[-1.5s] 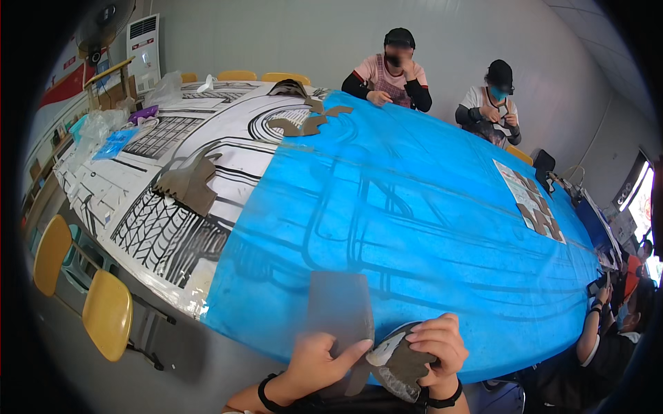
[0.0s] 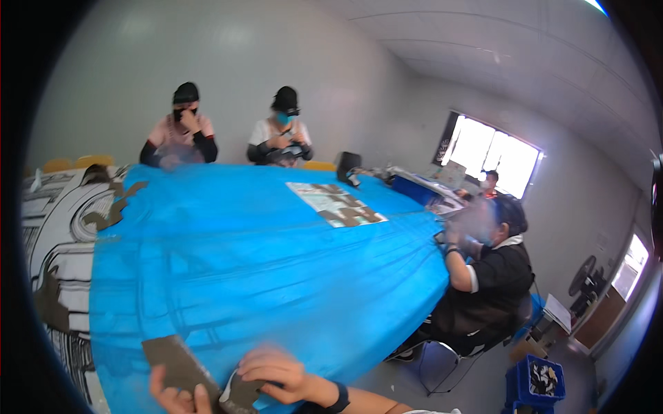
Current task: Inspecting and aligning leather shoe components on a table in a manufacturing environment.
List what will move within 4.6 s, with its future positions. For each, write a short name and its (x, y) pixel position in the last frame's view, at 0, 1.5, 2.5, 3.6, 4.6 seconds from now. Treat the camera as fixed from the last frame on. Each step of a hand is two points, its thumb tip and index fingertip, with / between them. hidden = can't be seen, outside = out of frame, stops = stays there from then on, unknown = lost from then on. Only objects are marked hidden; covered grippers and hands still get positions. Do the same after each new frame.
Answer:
brown leather shoe upper with strap and scalloped edge: (240, 393) (226, 376) (238, 377) (249, 376) (255, 386)
brown rectangular leather side panel: (180, 371) (173, 391) (177, 378) (188, 381) (194, 385)
left hand: (187, 386)/(148, 365) (201, 395)/(194, 386) (209, 406)/(210, 396) (225, 405)/(225, 410) (228, 410)/(231, 402)
right hand: (257, 383)/(246, 376) (209, 358)/(211, 353) (219, 365)/(230, 359) (235, 363)/(247, 355) (243, 381)/(252, 360)

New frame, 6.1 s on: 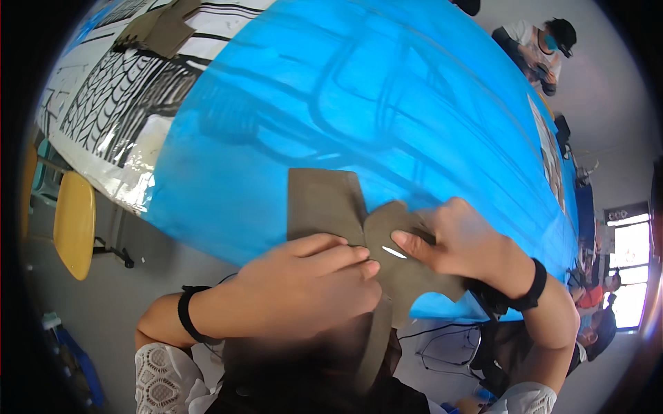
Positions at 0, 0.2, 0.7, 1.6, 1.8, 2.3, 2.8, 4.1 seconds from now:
brown leather shoe upper with strap and scalloped edge: (399, 264) (394, 256) (395, 258) (397, 281) (398, 282) (402, 279) (411, 299) (418, 330)
brown rectangular leather side panel: (325, 210) (321, 211) (329, 214) (337, 236) (337, 239) (335, 236) (343, 263) (371, 342)
left hand: (348, 296)/(360, 289) (347, 292)/(374, 279) (353, 300)/(377, 283) (363, 309)/(369, 308) (365, 311)/(374, 309) (371, 304)/(377, 305) (372, 343)/(384, 330) (392, 294)/(380, 284)
right hand: (399, 240)/(432, 241) (409, 236)/(431, 236) (399, 220)/(397, 202) (404, 236)/(408, 221) (405, 244)/(407, 226) (400, 233)/(400, 216) (415, 254)/(418, 246) (420, 296)/(446, 298)

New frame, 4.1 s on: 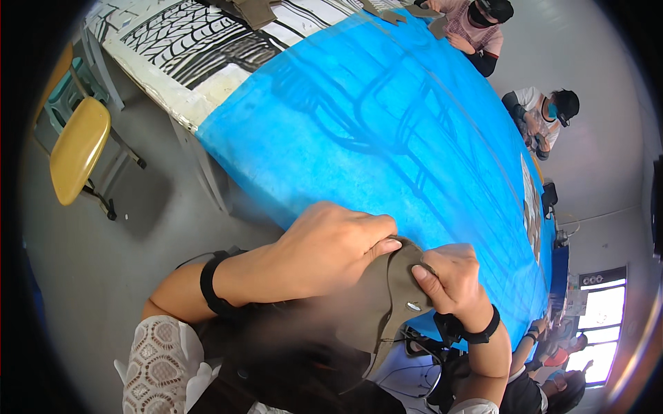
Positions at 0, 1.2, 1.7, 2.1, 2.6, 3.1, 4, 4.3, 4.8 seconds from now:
brown leather shoe upper with strap and scalloped edge: (408, 295) (402, 301) (399, 305) (398, 304) (399, 297) (399, 294) (398, 296) stops
left hand: (395, 248)/(385, 241) (386, 262)/(377, 249) (390, 265)/(383, 252) (390, 275)/(378, 251) (391, 266)/(376, 243) (393, 262)/(379, 242) (397, 232)/(360, 248) (393, 236)/(361, 249) (397, 246)/(376, 253)
right hand: (411, 269)/(432, 277) (406, 276)/(420, 282) (407, 282)/(420, 284) (408, 280)/(419, 282) (418, 261)/(423, 249) (423, 262)/(421, 253) (420, 273)/(416, 257) (415, 279)/(409, 269) (405, 268)/(409, 262)

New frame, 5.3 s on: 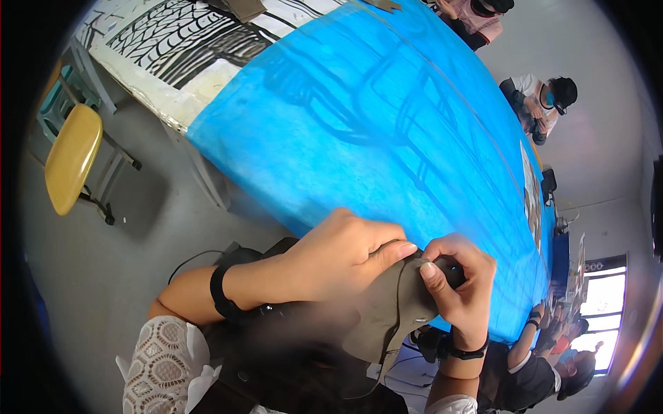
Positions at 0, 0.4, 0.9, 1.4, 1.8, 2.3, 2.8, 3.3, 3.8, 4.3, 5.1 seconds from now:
brown leather shoe upper with strap and scalloped edge: (414, 302) (413, 301) (408, 305) (407, 308) (414, 302) (419, 292) (426, 291) (412, 286) (414, 261) (397, 240) (389, 257)
brown rectangular leather side panel: (377, 304) (376, 306) (373, 312) (369, 313) (377, 307) (377, 286) (383, 284) (376, 244) (349, 238) (319, 191) (351, 219)
left hand: (409, 250)/(395, 254) (407, 260)/(394, 260) (403, 280)/(389, 265) (399, 280)/(390, 271) (404, 274)/(390, 261) (398, 258)/(402, 237) (410, 254)/(412, 247) (401, 254)/(397, 244) (402, 260)/(412, 234) (372, 200)/(382, 179) (350, 218)/(335, 211)
right hand: (418, 263)/(427, 258) (416, 262)/(424, 256) (416, 260)/(421, 254) (407, 266)/(411, 260) (416, 256)/(420, 248) (421, 248)/(424, 242) (422, 251)/(426, 242) (416, 258)/(428, 237) (419, 241)/(426, 237) (440, 239)/(446, 220) (397, 235)/(416, 231)

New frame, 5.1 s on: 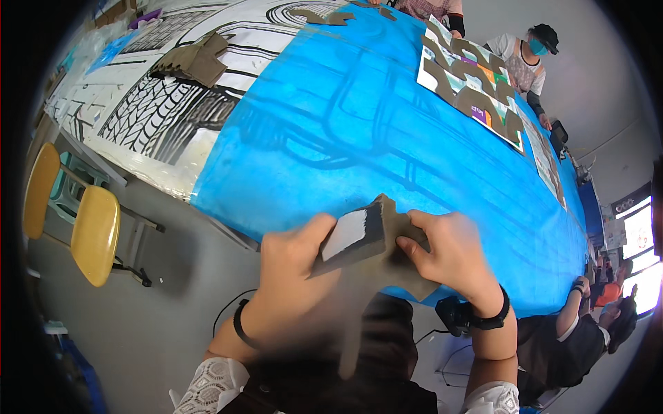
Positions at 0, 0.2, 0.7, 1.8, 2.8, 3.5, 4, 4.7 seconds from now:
brown leather shoe upper with strap and scalloped edge: (394, 264) (377, 230) (386, 226) (376, 225) (376, 231) (391, 239) (385, 247) (369, 239)
brown rectangular leather side panel: (350, 238) (328, 204) (314, 185) (316, 188) (317, 181) (326, 178) (327, 176) (310, 192)
left hand: (346, 238)/(331, 235) (329, 180)/(305, 158) (369, 267)/(392, 250) (366, 259)/(387, 251) (336, 253)/(375, 242) (347, 246)/(404, 243) (343, 244)/(406, 238) (316, 256)/(362, 246)
right hand: (400, 241)/(417, 232) (411, 238)/(425, 229) (415, 236)/(398, 201) (416, 230)/(394, 198) (422, 226)/(394, 207) (417, 197)/(391, 202) (417, 223)/(393, 201) (414, 231)/(396, 202)

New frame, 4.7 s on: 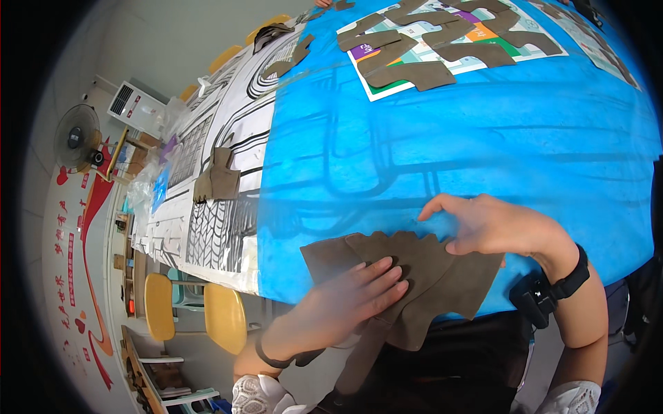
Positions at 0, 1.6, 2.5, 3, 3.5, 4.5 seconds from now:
brown leather shoe upper with strap and scalloped edge: (406, 277) (387, 229) (409, 163) (388, 177) (385, 194) (406, 161)
brown rectangular leather side panel: (329, 261) (493, 171) (465, 128) (449, 158) (460, 182) hidden
left hand: (363, 307)/(403, 286) (311, 202)/(320, 168) (379, 157)/(377, 140) (375, 143)/(359, 137) (372, 143)/(378, 136) (415, 190)/(410, 132)
right hand: (453, 251)/(430, 221) (462, 254)/(452, 225) (468, 149)/(457, 137) (435, 197)/(434, 160) (433, 240)/(421, 196) (489, 128)/(453, 134)

